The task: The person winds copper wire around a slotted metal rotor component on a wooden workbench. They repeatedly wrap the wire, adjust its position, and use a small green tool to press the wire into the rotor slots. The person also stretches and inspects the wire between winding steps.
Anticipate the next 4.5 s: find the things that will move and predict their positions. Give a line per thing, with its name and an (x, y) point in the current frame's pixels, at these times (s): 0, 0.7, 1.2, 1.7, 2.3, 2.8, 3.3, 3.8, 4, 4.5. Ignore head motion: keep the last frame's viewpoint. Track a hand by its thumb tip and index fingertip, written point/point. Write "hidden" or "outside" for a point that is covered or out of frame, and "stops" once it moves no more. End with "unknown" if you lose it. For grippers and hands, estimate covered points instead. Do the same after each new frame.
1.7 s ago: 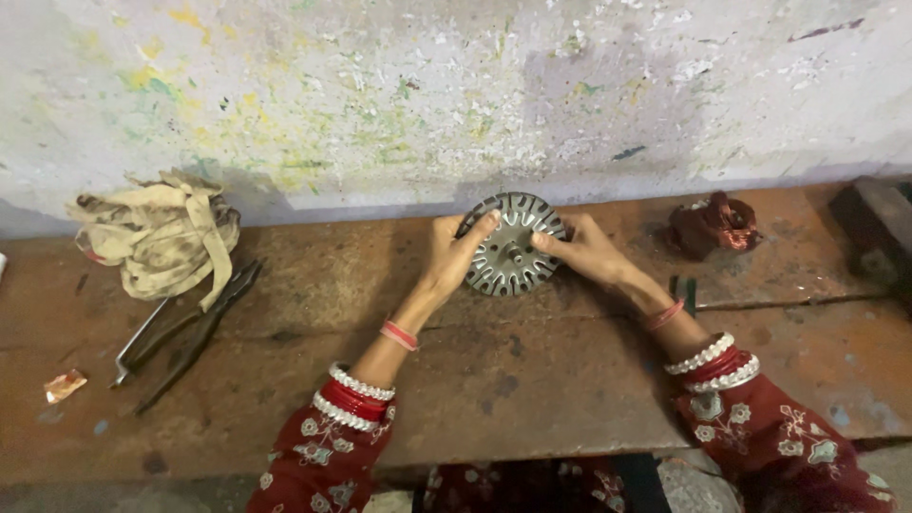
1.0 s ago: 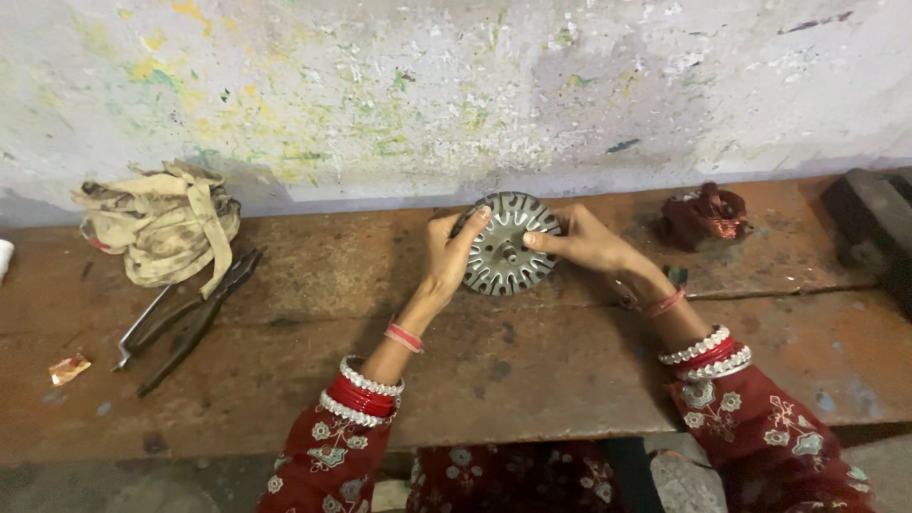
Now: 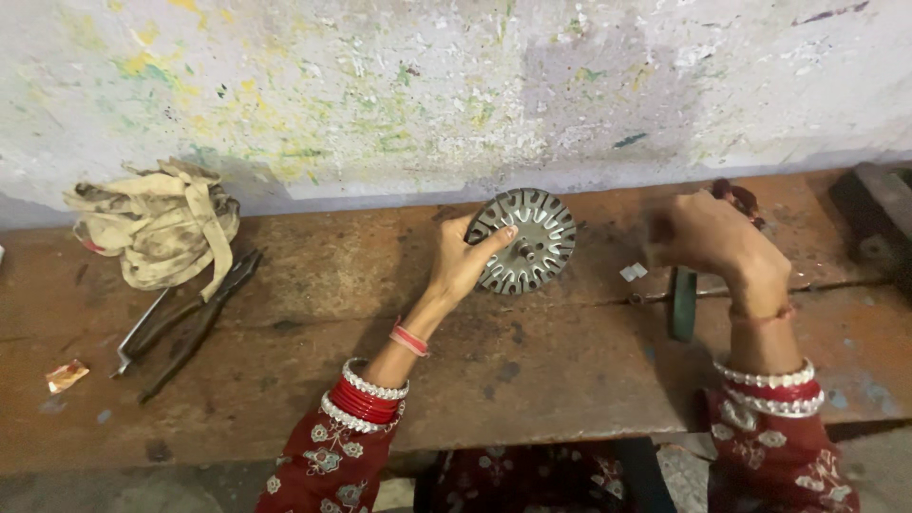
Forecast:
slotted metal rotor with shaft: (523, 241) (521, 243) (517, 242) (518, 243) (508, 212) (507, 244) (521, 261) (515, 263) (518, 263) (507, 259)
dark green flat strip: (683, 302) (619, 190) hidden hidden hidden hidden (543, 250) (559, 236) (582, 232) (562, 246)
left hand: (510, 232)/(510, 222) (484, 210)/(498, 219) (493, 220)/(496, 213) (489, 218)/(490, 210) (477, 219)/(470, 200) (502, 283)/(483, 173) (514, 267)/(517, 198) (502, 244)/(507, 223) (512, 246)/(516, 228) (520, 249)/(507, 224)
right hand: (658, 255)/(653, 240) (629, 204)/(616, 194) (559, 220)/(548, 216) (563, 227)/(554, 221) (554, 213)/(555, 195) (561, 232)/(549, 216) (591, 253)/(561, 236) (562, 243)/(554, 218) (573, 222)/(566, 209) (554, 231)/(553, 224)

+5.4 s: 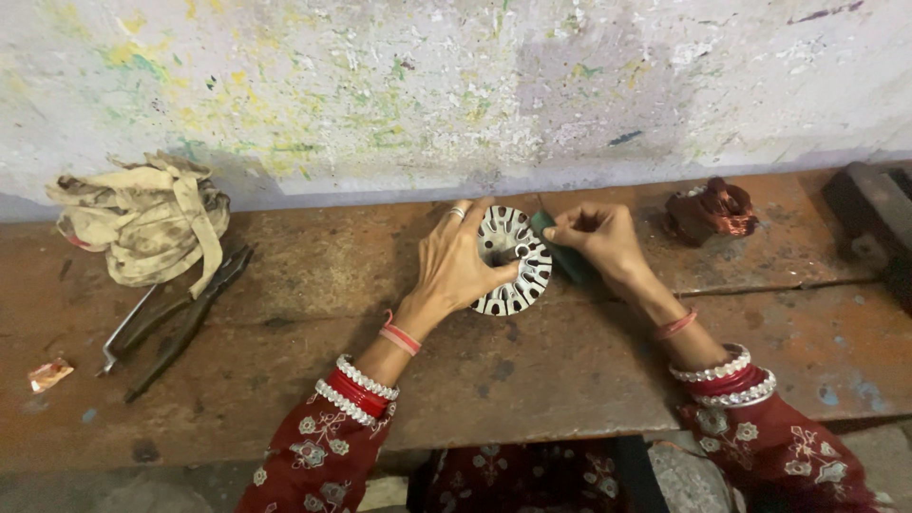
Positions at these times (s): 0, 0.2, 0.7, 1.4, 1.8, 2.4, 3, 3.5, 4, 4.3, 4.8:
dark green flat strip: (560, 249) (554, 248) (549, 254) (555, 262) (554, 264) (556, 220) (558, 239) (550, 248) (543, 234) (540, 234) (547, 247)
right hand: (553, 234)/(555, 230) (542, 231)/(550, 229) (540, 230)/(553, 236) (543, 235)/(555, 239) (541, 234)/(554, 238) (560, 212)/(560, 202) (555, 221)/(559, 211) (551, 224)/(552, 214) (547, 225)/(546, 225) (547, 228)/(556, 230) (541, 231)/(553, 235)

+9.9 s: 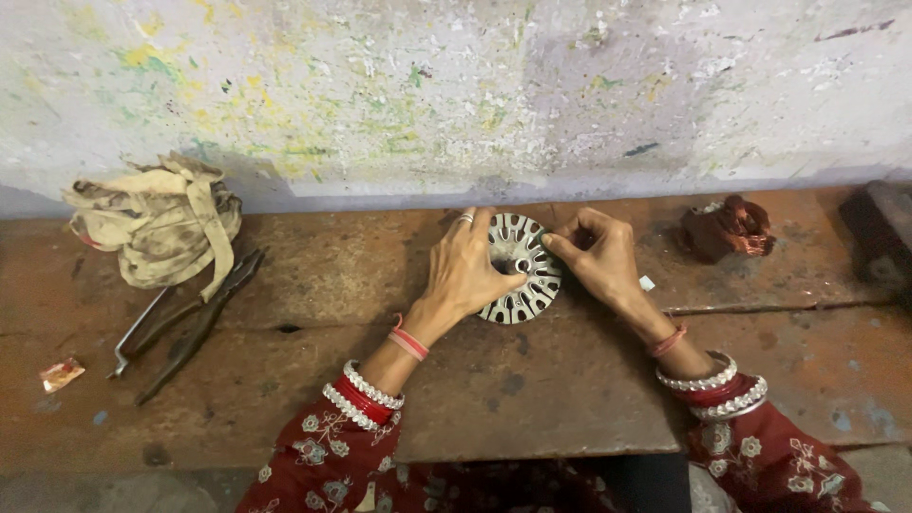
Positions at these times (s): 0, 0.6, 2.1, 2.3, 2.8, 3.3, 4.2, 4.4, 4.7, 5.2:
dark green flat strip: (549, 247) (557, 264) (578, 234) (584, 241) (556, 242) (552, 245) (559, 269) (553, 257) stops
right hand: (550, 236)/(562, 239) (552, 244)/(567, 251) (572, 211)/(583, 218) (579, 212)/(586, 218) (557, 233)/(566, 234) (556, 237)/(563, 238) (549, 245)/(570, 249) (547, 238)/(566, 244) stops

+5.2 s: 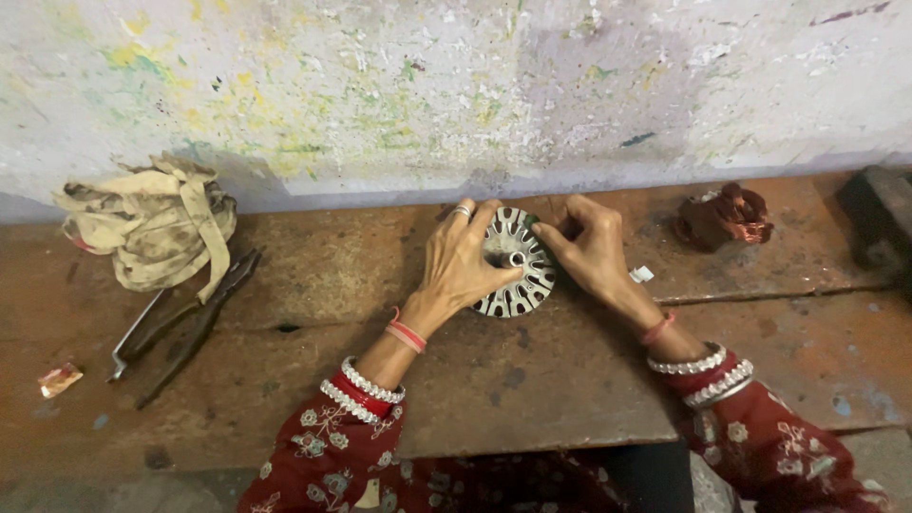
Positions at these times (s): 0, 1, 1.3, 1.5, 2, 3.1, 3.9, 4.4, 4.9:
dark green flat strip: (547, 249) (558, 262) (558, 261) (566, 239) (553, 228) (551, 252) (552, 255) (552, 254) (547, 247)
right hand: (542, 231)/(562, 236) (549, 239)/(567, 244) (550, 240)/(565, 245) (568, 227)/(576, 233) (560, 227)/(561, 215) (548, 237)/(563, 244) (549, 237)/(562, 241) (551, 237)/(565, 244) (547, 231)/(558, 236)

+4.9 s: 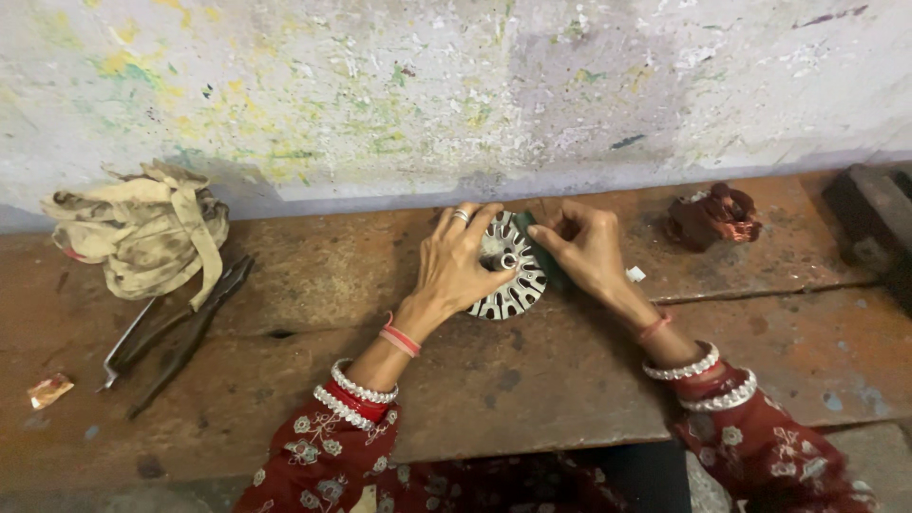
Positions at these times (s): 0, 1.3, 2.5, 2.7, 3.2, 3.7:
dark green flat strip: (540, 248) (550, 247) (556, 224) (548, 258) (545, 249) (545, 249)
right hand: (539, 232)/(551, 237) (548, 227)/(555, 227) (560, 225)/(572, 225) (541, 235)/(552, 237) (535, 229)/(550, 238) (535, 230)/(551, 238)

